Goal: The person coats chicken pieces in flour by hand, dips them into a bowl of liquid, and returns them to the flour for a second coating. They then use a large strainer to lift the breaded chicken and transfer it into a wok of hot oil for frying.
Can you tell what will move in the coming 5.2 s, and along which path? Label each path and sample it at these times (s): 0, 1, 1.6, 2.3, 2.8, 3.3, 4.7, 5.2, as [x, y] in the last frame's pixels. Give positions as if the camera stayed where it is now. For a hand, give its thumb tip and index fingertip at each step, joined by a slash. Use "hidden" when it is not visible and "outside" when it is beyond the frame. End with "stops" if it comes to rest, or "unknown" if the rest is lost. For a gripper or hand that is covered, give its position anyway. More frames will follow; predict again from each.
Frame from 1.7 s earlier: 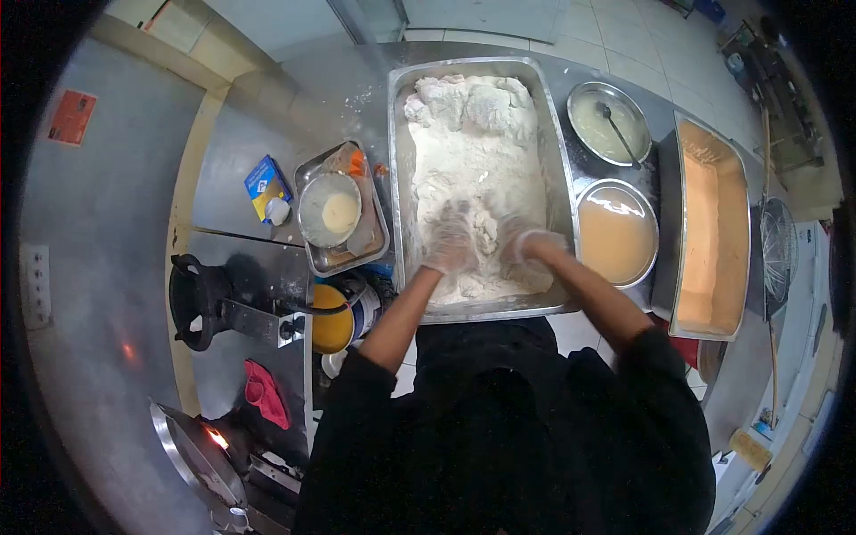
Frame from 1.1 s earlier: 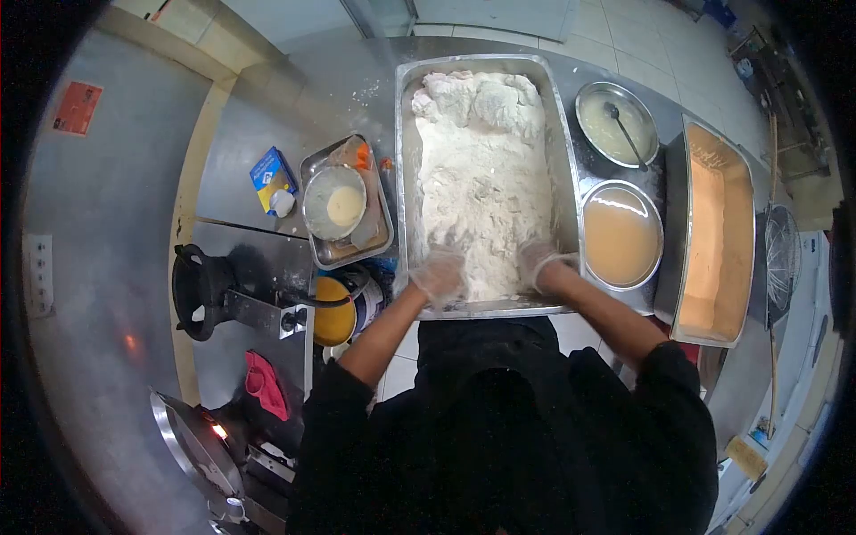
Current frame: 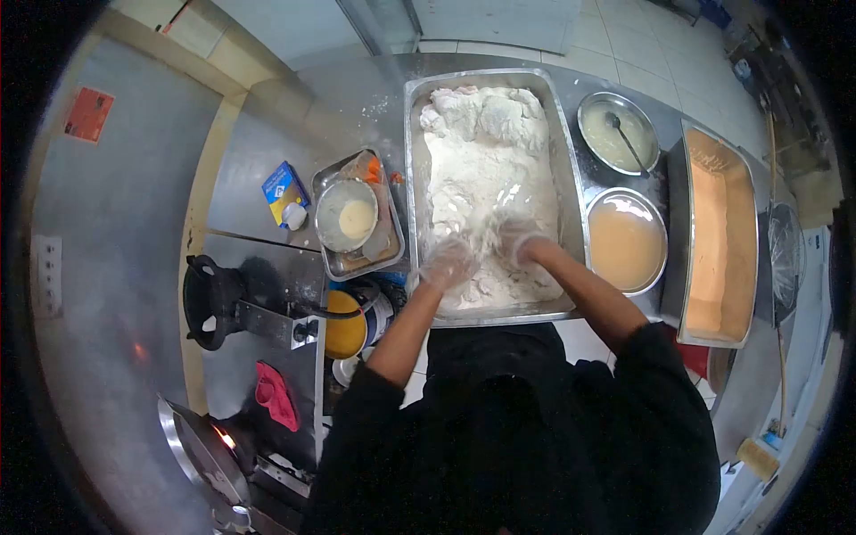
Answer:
batch of flour-coated chicken pieces: [487, 241] [495, 268] [498, 236] [496, 224] [490, 221] [489, 240] [513, 244] [513, 244]
left hand: [473, 264]/[470, 250] [477, 294]/[471, 289] [478, 249]/[473, 234] [475, 234]/[475, 225] [473, 232]/[468, 219] [461, 244]/[457, 241] [505, 280]/[528, 253] [468, 340]/[490, 304]
right hand: [500, 249]/[505, 235] [520, 290]/[524, 280] [524, 250]/[530, 241] [512, 218]/[518, 203] [493, 216]/[507, 211] [495, 214]/[503, 207] [617, 261]/[550, 227] [718, 367]/[701, 353]

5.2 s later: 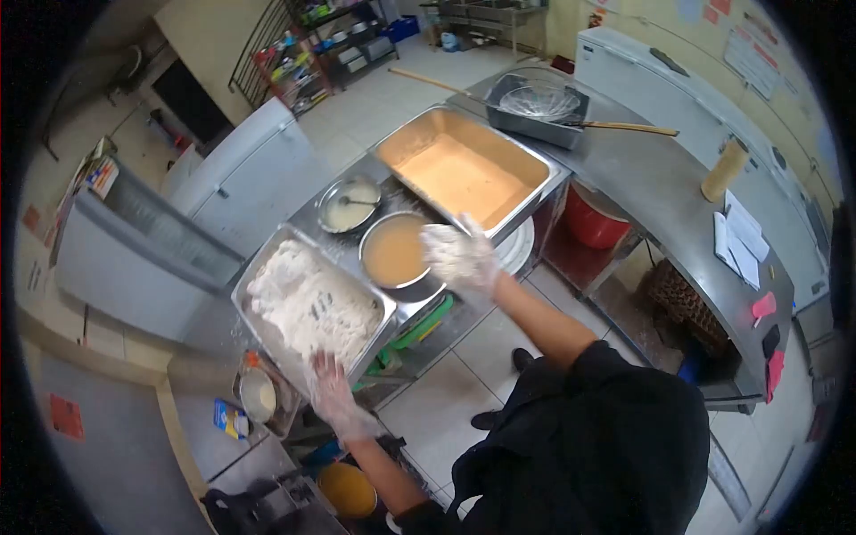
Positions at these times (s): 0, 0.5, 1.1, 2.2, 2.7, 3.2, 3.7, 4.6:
fine wire strainer with wooden handle: [487, 102] [487, 102] [493, 96] [520, 58] [425, 78] [250, 365] [233, 424] [277, 349]
left hand: [316, 381]/[314, 355] [424, 156]/[429, 143] [490, 83]/[490, 91] [502, 48]/[506, 47] [406, 74]/[406, 72] [229, 386]/[226, 379] [216, 447]/[215, 442] [291, 361]/[282, 352]
right hand: [466, 215]/[434, 231] [623, 161]/[609, 159] [623, 165]/[612, 164] [602, 117]/[603, 117] [603, 139]/[597, 142] [397, 199]/[387, 200] [341, 343]/[335, 339] [333, 321]/[333, 317]

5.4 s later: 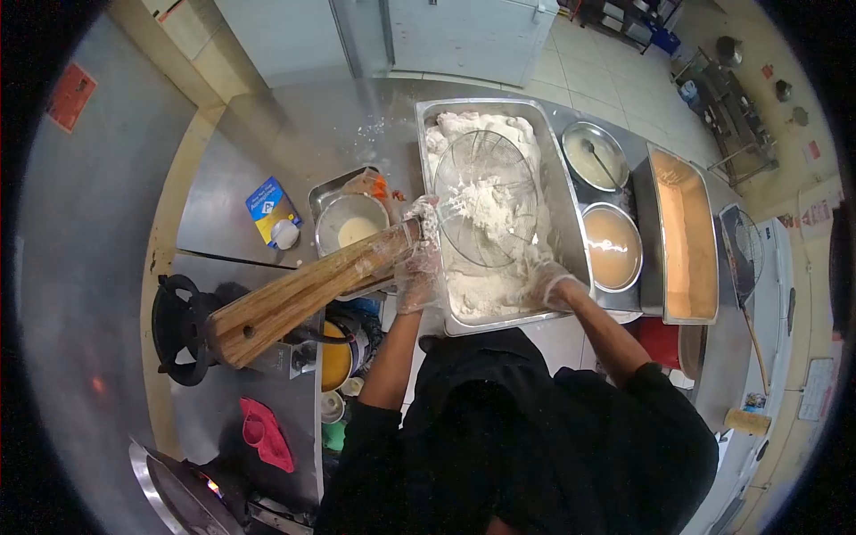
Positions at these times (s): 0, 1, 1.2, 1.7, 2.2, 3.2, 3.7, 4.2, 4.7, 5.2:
fine wire strainer with wooden handle: [416, 230] [404, 189] [402, 185] [406, 158] [403, 172] [404, 181] stops
left hand: [419, 257]/[417, 248] [425, 212]/[419, 204] [425, 206]/[420, 194] [426, 176]/[419, 157] [424, 176]/[413, 148] [485, 281]/[478, 281] [493, 298]/[483, 298] [514, 228]/[516, 224] [481, 279]/[474, 277] [495, 299]/[483, 297]
right hand: [518, 293]/[530, 265] [528, 217]/[526, 215] [514, 272]/[515, 259] [473, 295]/[474, 275] [474, 295]/[467, 287] [534, 303]/[535, 296] [509, 303]/[504, 286] [526, 247]/[520, 236] [519, 285]/[527, 275] [513, 307]/[509, 285]

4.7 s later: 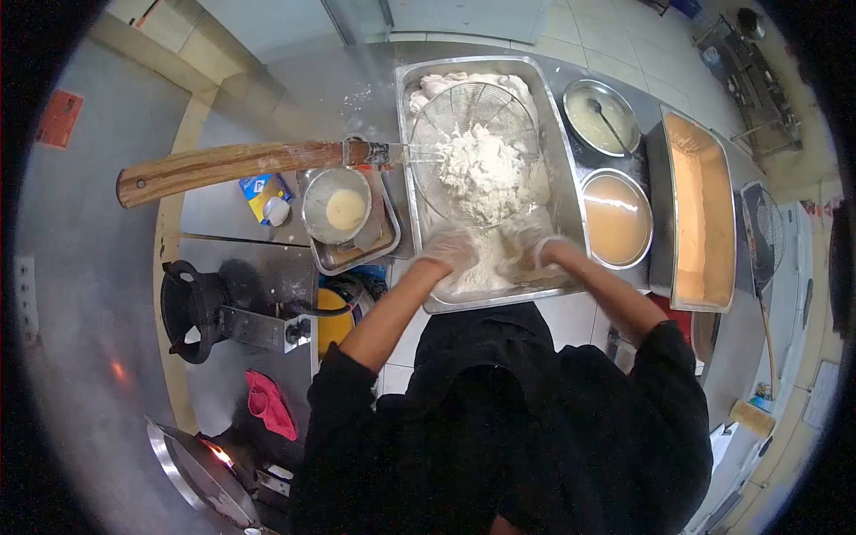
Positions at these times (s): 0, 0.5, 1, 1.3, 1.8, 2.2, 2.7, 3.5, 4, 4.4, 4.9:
left hand: [467, 253]/[460, 250] [483, 274]/[472, 270] [490, 196]/[497, 180] [457, 248]/[451, 243] [486, 230]/[485, 213] [477, 255]/[469, 240] [474, 273]/[484, 271] [470, 234]/[469, 227] [502, 269]/[493, 253] [496, 235]/[495, 222] [399, 182]/[404, 173]
right hand: [508, 259]/[519, 247] [501, 283]/[499, 258] [523, 194]/[523, 195] [527, 233]/[523, 217] [499, 281]/[501, 265] [533, 210]/[538, 205] [516, 278]/[517, 267] [538, 196]/[538, 189] [521, 213]/[530, 208] [517, 206]/[515, 199] [490, 239]/[483, 234]

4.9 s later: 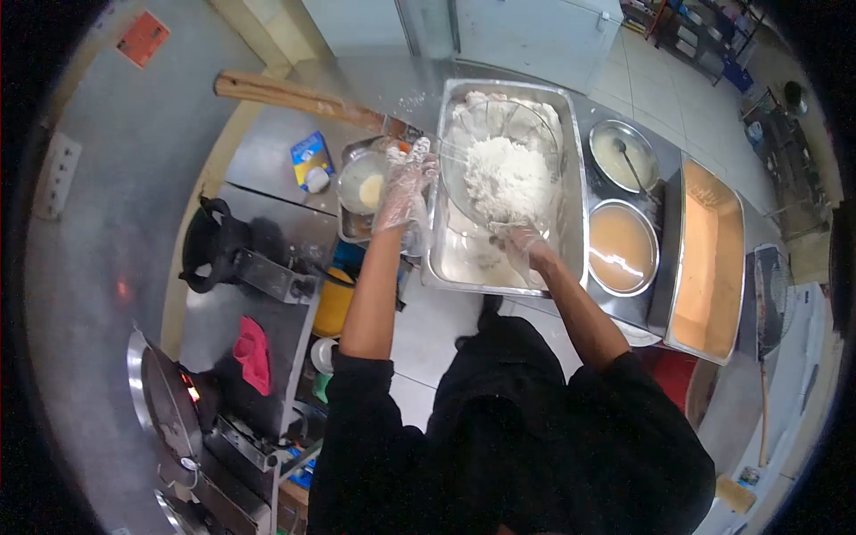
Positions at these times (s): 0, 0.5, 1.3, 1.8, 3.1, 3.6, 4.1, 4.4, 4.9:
fine wire strainer with wooden handle: [408, 136] [426, 193] [448, 269] [493, 287] [506, 270] [502, 240] [506, 258] [517, 275] [508, 283]
batch of flour-coated chicken pieces: [507, 178] [524, 202] [539, 165] [549, 206] [552, 207] [532, 197] [543, 205] [561, 205] [547, 203]
left hand: [424, 156]/[429, 151] [438, 220]/[424, 206] [440, 436]/[435, 429] [494, 469]/[488, 465] [538, 485]/[534, 487] [533, 480]/[529, 477] [544, 486]/[542, 486] [539, 482]/[538, 482] [541, 481]/[539, 479]
right hand: [496, 237]/[492, 232] [477, 195]/[450, 192] [481, 258]/[472, 268] [519, 277]/[515, 278] [539, 259]/[517, 265] [523, 243]/[511, 248] [537, 251]/[526, 250] [558, 256]/[541, 265] [546, 259]/[530, 266]

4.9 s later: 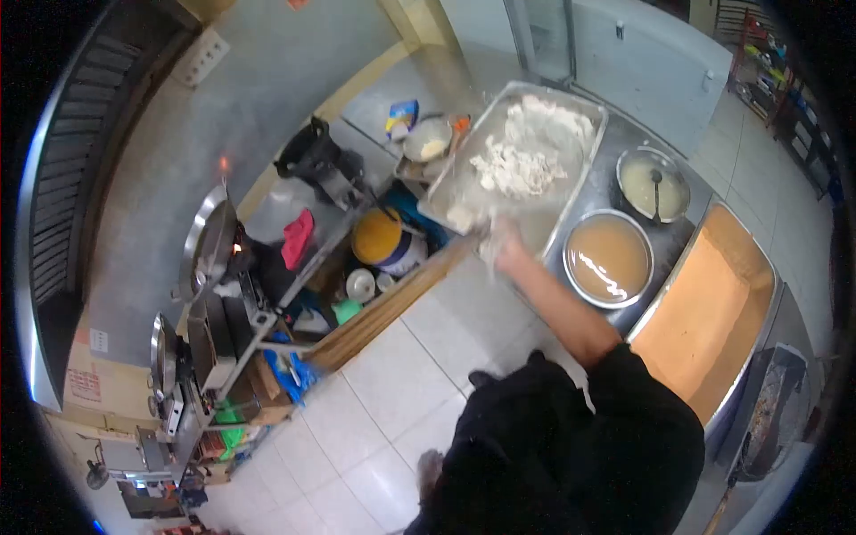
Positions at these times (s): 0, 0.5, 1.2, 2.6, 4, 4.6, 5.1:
fine wire strainer with wooden handle: [479, 233] [474, 240] [474, 221] [463, 236] [191, 245] [201, 253] [208, 226]
batch of flour-coated chicken pieces: [516, 169] [520, 171] [521, 160] [511, 162] [200, 218] [196, 241] [197, 255]
left hand: [443, 459]/[443, 457] [442, 454]/[442, 450] [437, 446]/[440, 447] [434, 433]/[434, 433] [351, 421]/[351, 420] [347, 394]/[349, 394] [357, 404]/[359, 404]
right hand: [495, 206]/[480, 206] [494, 209]/[477, 207] [494, 203]/[478, 201] [479, 202]/[466, 199] [191, 237]/[189, 241] [195, 246]/[194, 249] [194, 223]/[196, 225]

